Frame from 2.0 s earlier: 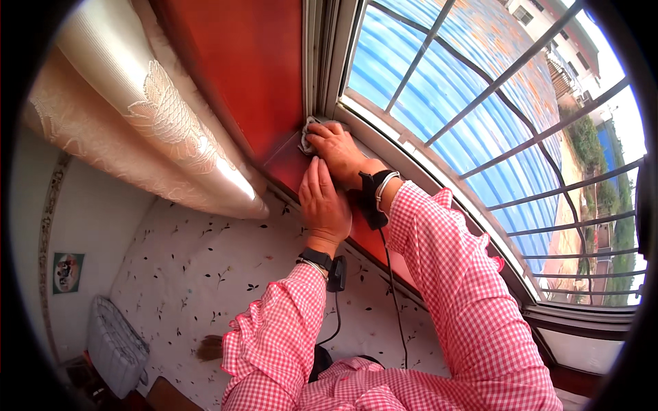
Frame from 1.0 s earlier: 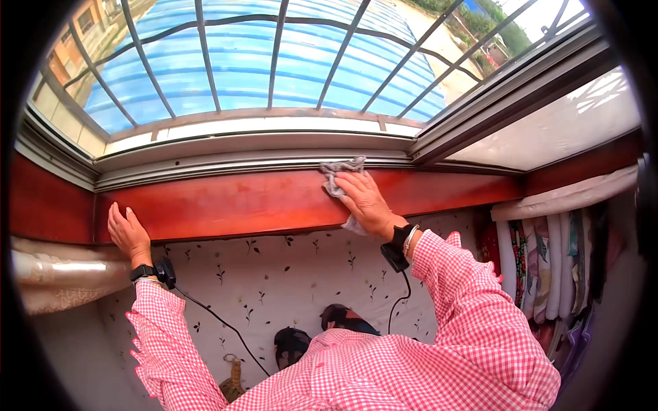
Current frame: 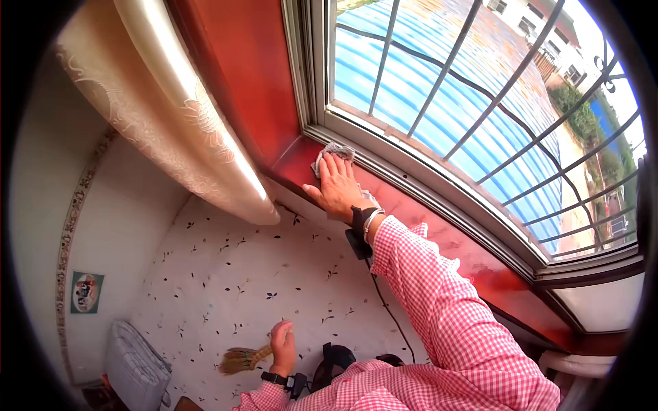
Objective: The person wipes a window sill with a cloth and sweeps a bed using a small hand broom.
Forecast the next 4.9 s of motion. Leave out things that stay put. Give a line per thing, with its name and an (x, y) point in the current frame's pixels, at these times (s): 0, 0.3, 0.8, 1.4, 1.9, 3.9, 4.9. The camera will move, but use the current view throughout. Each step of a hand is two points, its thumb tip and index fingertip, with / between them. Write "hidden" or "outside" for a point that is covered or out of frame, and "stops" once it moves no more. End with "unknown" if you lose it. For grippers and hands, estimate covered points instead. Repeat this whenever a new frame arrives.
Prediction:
gray cleaning cloth: (335, 159) (303, 145) (328, 193) (437, 239) (437, 240) (476, 278) (489, 288)
small straw hand broom: (247, 358) (247, 358) (247, 358) hidden hidden (259, 356) (451, 380)
left hand: (290, 326)/(290, 319) (261, 338)/(261, 332) (306, 295)/(309, 288) (369, 201)/(360, 181) (347, 198)/(343, 180) (268, 348)/(265, 347) (410, 383)/(407, 381)
right hand: (313, 188)/(330, 159) (283, 164)/(294, 141) (323, 209)/(314, 195) (430, 257)/(430, 241) (423, 258)/(422, 244) (466, 266)/(473, 246) (414, 389)/(416, 384)

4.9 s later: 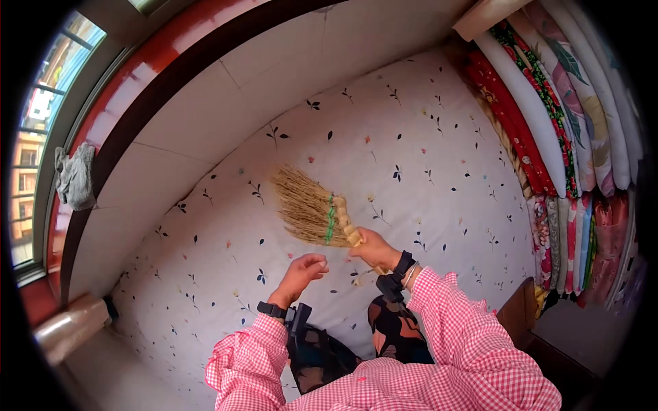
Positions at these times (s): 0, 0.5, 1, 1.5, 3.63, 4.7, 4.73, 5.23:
small straw hand broom: (324, 216) (335, 227) (336, 231) (338, 231) (477, 275) (452, 92) (454, 94) (394, 98)
white floral bed sheet: (339, 206) (339, 206) (339, 206) (325, 187) (344, 228) stops
left hand: (313, 263)/(316, 260) (235, 148)/(247, 146) (243, 146)/(252, 146) (240, 141)/(246, 142) (246, 149)/(242, 137) (259, 157)/(257, 140) stops
right hand: (341, 253)/(341, 242) (369, 229)/(368, 224) (369, 232)/(367, 227) (370, 233)/(368, 228) (465, 283)/(470, 283) (443, 128)/(450, 123) (451, 119)/(456, 119) (403, 143)/(406, 136)

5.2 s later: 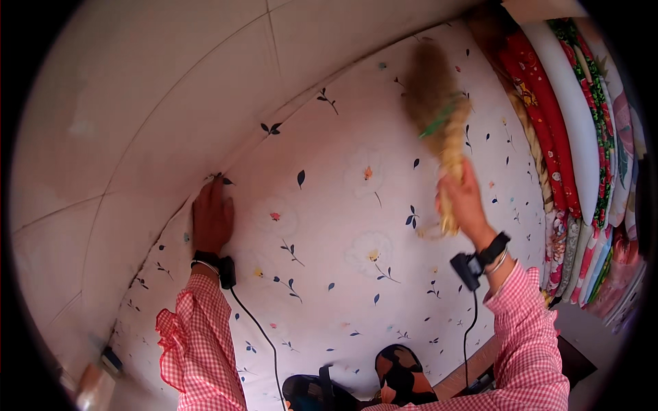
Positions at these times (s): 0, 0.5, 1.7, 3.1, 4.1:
small straw hand broom: (440, 121) (401, 173) (330, 326) stops
white floral bed sheet: (334, 236) (334, 236) (334, 236) (229, 299) (213, 331)
left hand: (226, 196)/(219, 174) (226, 196)/(219, 173) (225, 195)/(216, 172) (194, 243)/(188, 236) (161, 258)/(165, 260)
right hand: (435, 178)/(437, 161) (407, 231)/(408, 213) (359, 302)/(343, 282) (266, 185)/(246, 161) (258, 205)/(239, 176)

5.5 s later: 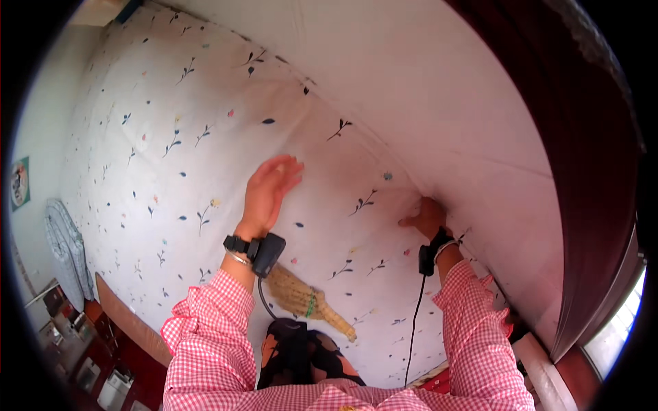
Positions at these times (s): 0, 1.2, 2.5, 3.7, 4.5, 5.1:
small straw hand broom: (305, 301) (317, 270) (285, 216) (177, 325) (138, 250) (138, 250)
left hand: (282, 168)/(291, 163) (308, 318)/(303, 306) (271, 259)/(265, 246) (176, 315)/(186, 312) (226, 150)/(212, 132) (229, 157)/(213, 137)
right hand: (402, 223)/(417, 205) (397, 193)/(401, 168) (398, 192)/(401, 169) (411, 188)/(410, 161) (408, 194)/(411, 168) (345, 139)/(346, 109)

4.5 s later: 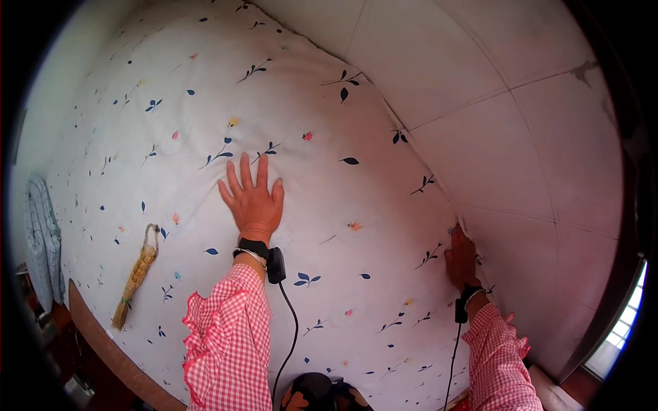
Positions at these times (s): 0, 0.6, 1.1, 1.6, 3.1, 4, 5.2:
small straw hand broom: (137, 277) (137, 277) (137, 277) (137, 277) (350, 228) (204, 113) (111, 198)
left hand: (276, 180)/(264, 154) (279, 189)/(264, 161) (279, 190)/(264, 163) (285, 194)/(268, 166) (310, 293)/(298, 266) (221, 183)/(228, 199) (147, 228)/(152, 231)
right hand: (449, 249)/(455, 225) (407, 191)/(411, 162) (404, 196)/(408, 161) (404, 203)/(414, 162) (406, 188)/(404, 161) (400, 201)/(410, 164) (350, 170)/(345, 132)

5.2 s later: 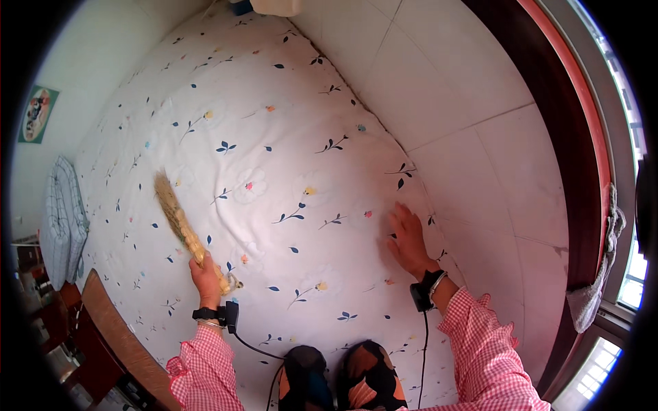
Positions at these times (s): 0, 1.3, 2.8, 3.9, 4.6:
small straw hand broom: (183, 226) (210, 193) stops
white floral bed sheet: (272, 231) (253, 179) (262, 178) (266, 183) (261, 184)
left hand: (209, 250)/(210, 252) (362, 108)/(354, 107) (360, 91)/(358, 95) (348, 89)/(349, 94) (325, 104)/(328, 99)
right hand: (394, 236)/(398, 209) (375, 215)/(378, 189) (374, 217)/(377, 189) (362, 184)/(361, 161) (366, 184)/(364, 160)

